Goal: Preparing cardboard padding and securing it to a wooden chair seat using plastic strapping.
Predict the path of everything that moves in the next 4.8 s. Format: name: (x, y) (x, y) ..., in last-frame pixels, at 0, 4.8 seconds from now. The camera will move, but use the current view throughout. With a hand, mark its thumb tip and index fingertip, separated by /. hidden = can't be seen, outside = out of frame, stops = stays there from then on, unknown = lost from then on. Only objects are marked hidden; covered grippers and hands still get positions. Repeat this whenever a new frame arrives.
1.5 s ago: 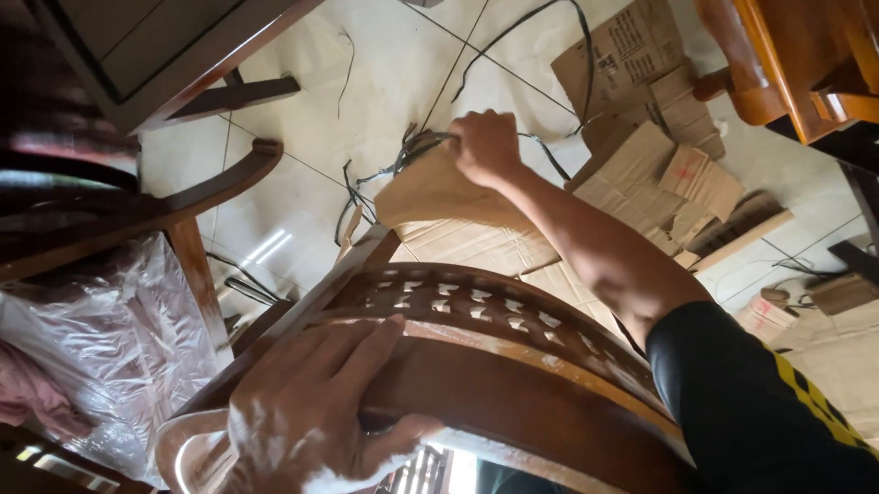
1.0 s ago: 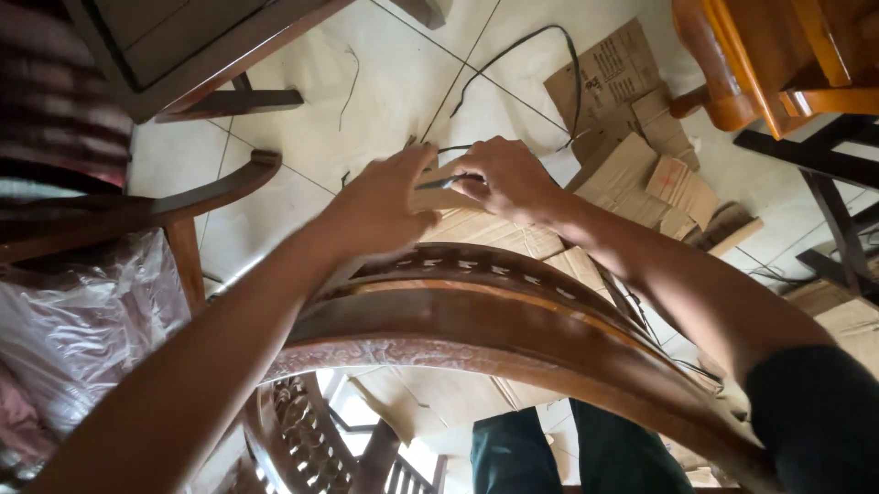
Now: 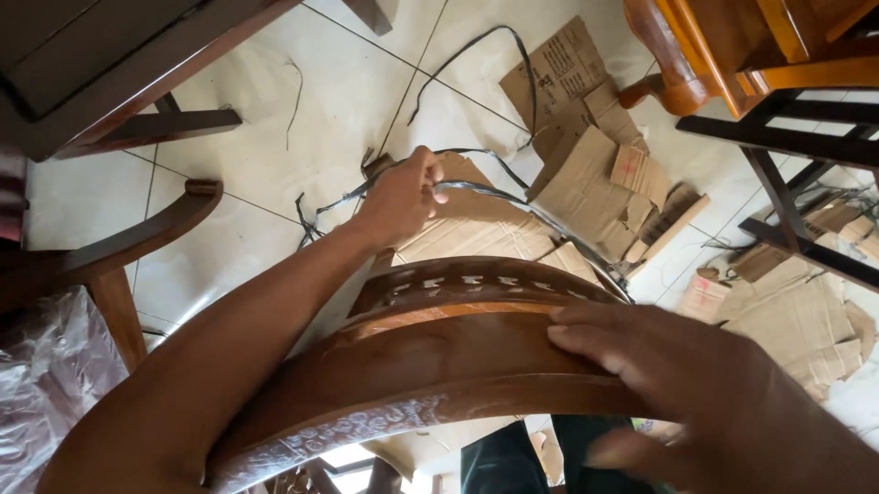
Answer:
dark gray plastic strap: (481, 189) (401, 385)
left hand: (435, 191)/(442, 183) (408, 423)/(409, 414)

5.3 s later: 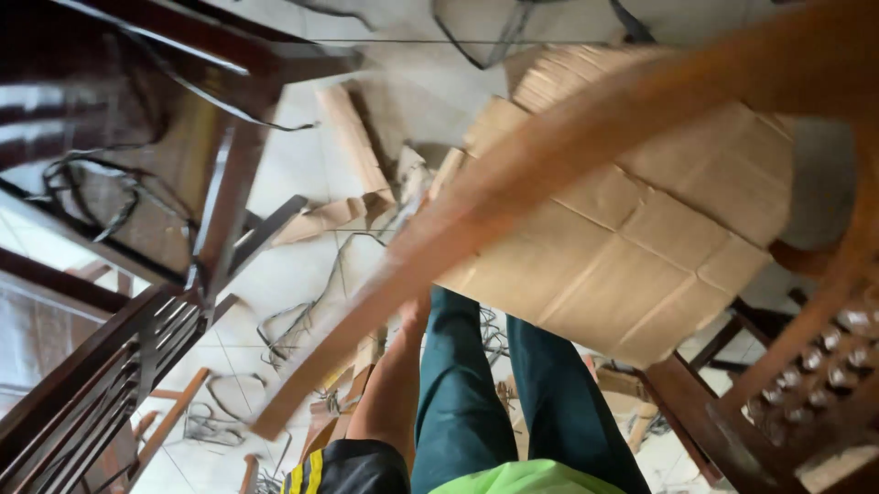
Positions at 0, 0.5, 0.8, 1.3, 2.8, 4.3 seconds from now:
dark gray plastic strap: (468, 266) (497, 315) (527, 346) (555, 353) (760, 397) (872, 332)
left hand: (402, 263)/(419, 240) (512, 335)/(516, 332) (561, 382)/(556, 374) (583, 450)/(576, 441) outside outside

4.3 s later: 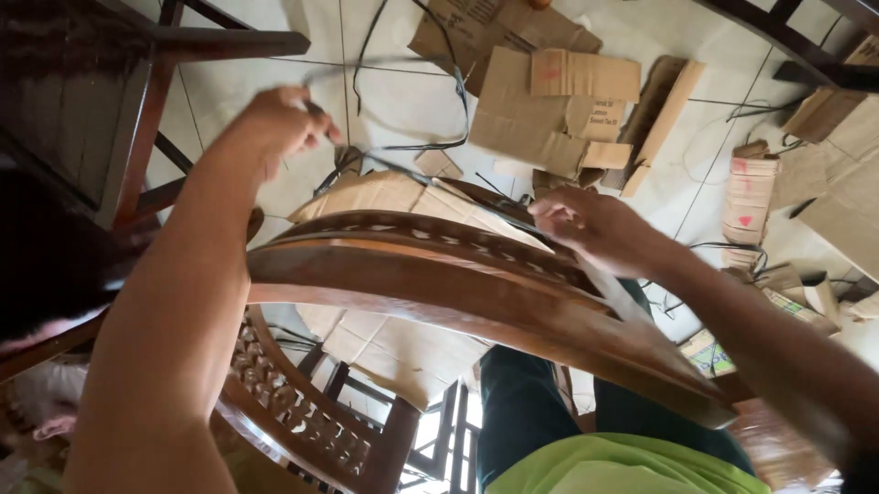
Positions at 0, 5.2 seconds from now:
dark gray plastic strap: (433, 181) (353, 323)
left hand: (323, 126)/(313, 93) (436, 394)/(456, 380)
right hand: (540, 226)/(533, 214) (445, 250)/(389, 227)

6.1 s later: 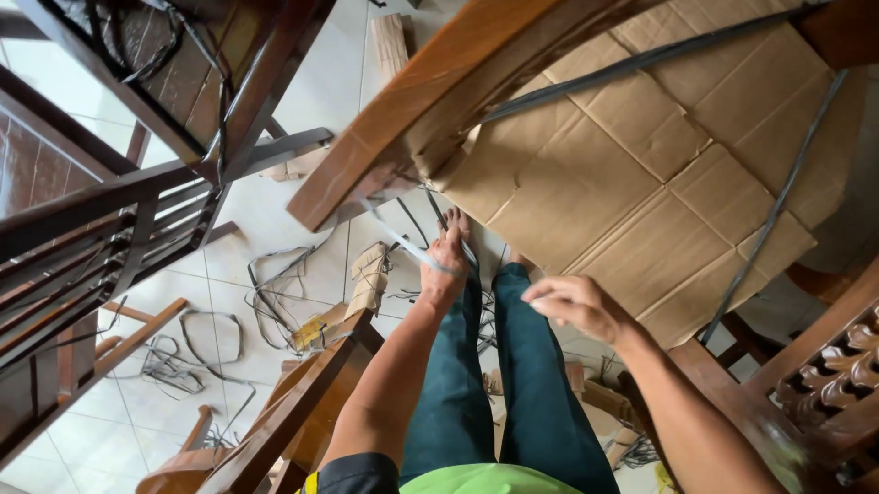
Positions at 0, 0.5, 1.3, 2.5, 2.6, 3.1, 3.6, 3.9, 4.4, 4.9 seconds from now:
dark gray plastic strap: (577, 85) (439, 215) (629, 265) (634, 189) (633, 186) (619, 181) (633, 161) (623, 178) (622, 161) (596, 218)
left hand: (472, 229)/(468, 227) (463, 239)/(462, 240) (488, 239)/(477, 242) (547, 210)/(539, 209) (547, 209)/(539, 202) (529, 214)/(522, 210) (546, 202)/(529, 193) (551, 195)/(522, 192) (545, 193)/(533, 181) (538, 201)/(535, 190)
right hand: (538, 308)/(529, 300) (443, 271)/(450, 265) (836, 265)/(834, 262) (693, 245)/(744, 232) (691, 247)/(743, 234) (695, 250)/(733, 240) (672, 282)/(694, 268) (652, 263)/(644, 263) (734, 283)/(769, 278) (625, 231)/(632, 229)

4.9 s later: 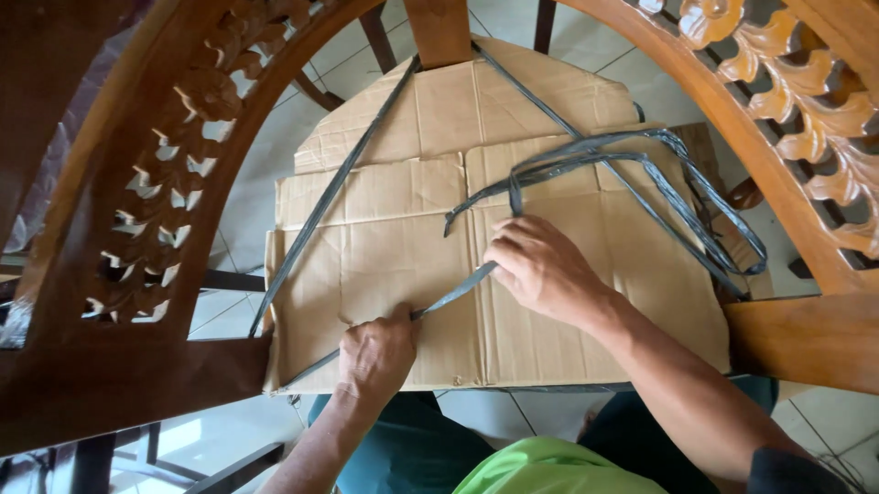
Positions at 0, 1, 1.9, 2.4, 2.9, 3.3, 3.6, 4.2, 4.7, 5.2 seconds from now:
dark gray plastic strap: (467, 285) (527, 260) (599, 328) (618, 350) (622, 338) (611, 332) (617, 348) (646, 184) (569, 213) (512, 201)
left hand: (411, 324)/(403, 318) (508, 286)/(493, 281) (535, 297)/(514, 298) (542, 304)/(520, 310) (546, 304)/(519, 309) (548, 307)/(533, 305) (597, 355)/(569, 332) (646, 202)/(651, 214) (460, 157)/(474, 173) (406, 164)/(409, 167)
right hand: (491, 267)/(492, 259) (550, 243)/(554, 243) (794, 389)/(813, 368) (857, 432)/(824, 429) (788, 409)/(736, 412) (746, 282)/(702, 275) (714, 196)/(683, 213) (632, 232)/(649, 243) (807, 237)/(800, 230) (652, 345)/(700, 316)

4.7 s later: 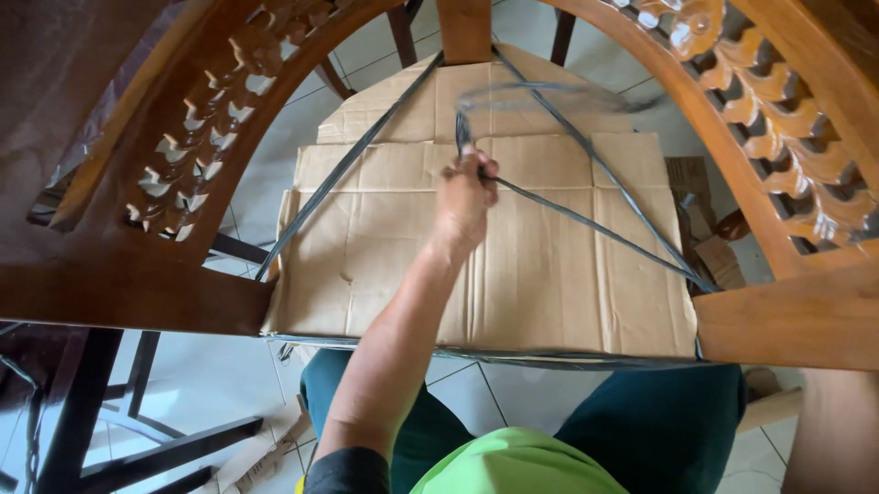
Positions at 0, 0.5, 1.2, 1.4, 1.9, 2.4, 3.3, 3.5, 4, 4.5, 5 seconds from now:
dark gray plastic strap: (563, 210) (514, 196) (419, 173) (405, 146) (400, 158) (399, 155) (405, 152) (406, 155) (429, 175) (444, 177) (462, 187)
left hand: (471, 148)/(482, 163) (422, 150)/(424, 153) (381, 129)/(384, 142) (341, 125)/(353, 147) (407, 167)/(390, 148) (400, 160)/(392, 160) (381, 151)/(381, 141) (382, 153)/(388, 145) (402, 160)/(404, 155) (405, 156)/(407, 159) (422, 168)/(415, 169)
right hand: (780, 263)/(775, 257) (620, 321)/(663, 294) (444, 187)/(445, 190) (429, 159)/(427, 162) (402, 164)/(402, 162) (401, 163)/(400, 154) (387, 167)/(380, 170) (391, 174)/(387, 187) (454, 197)/(464, 218) (497, 210)/(508, 226) (523, 236)/(534, 250)

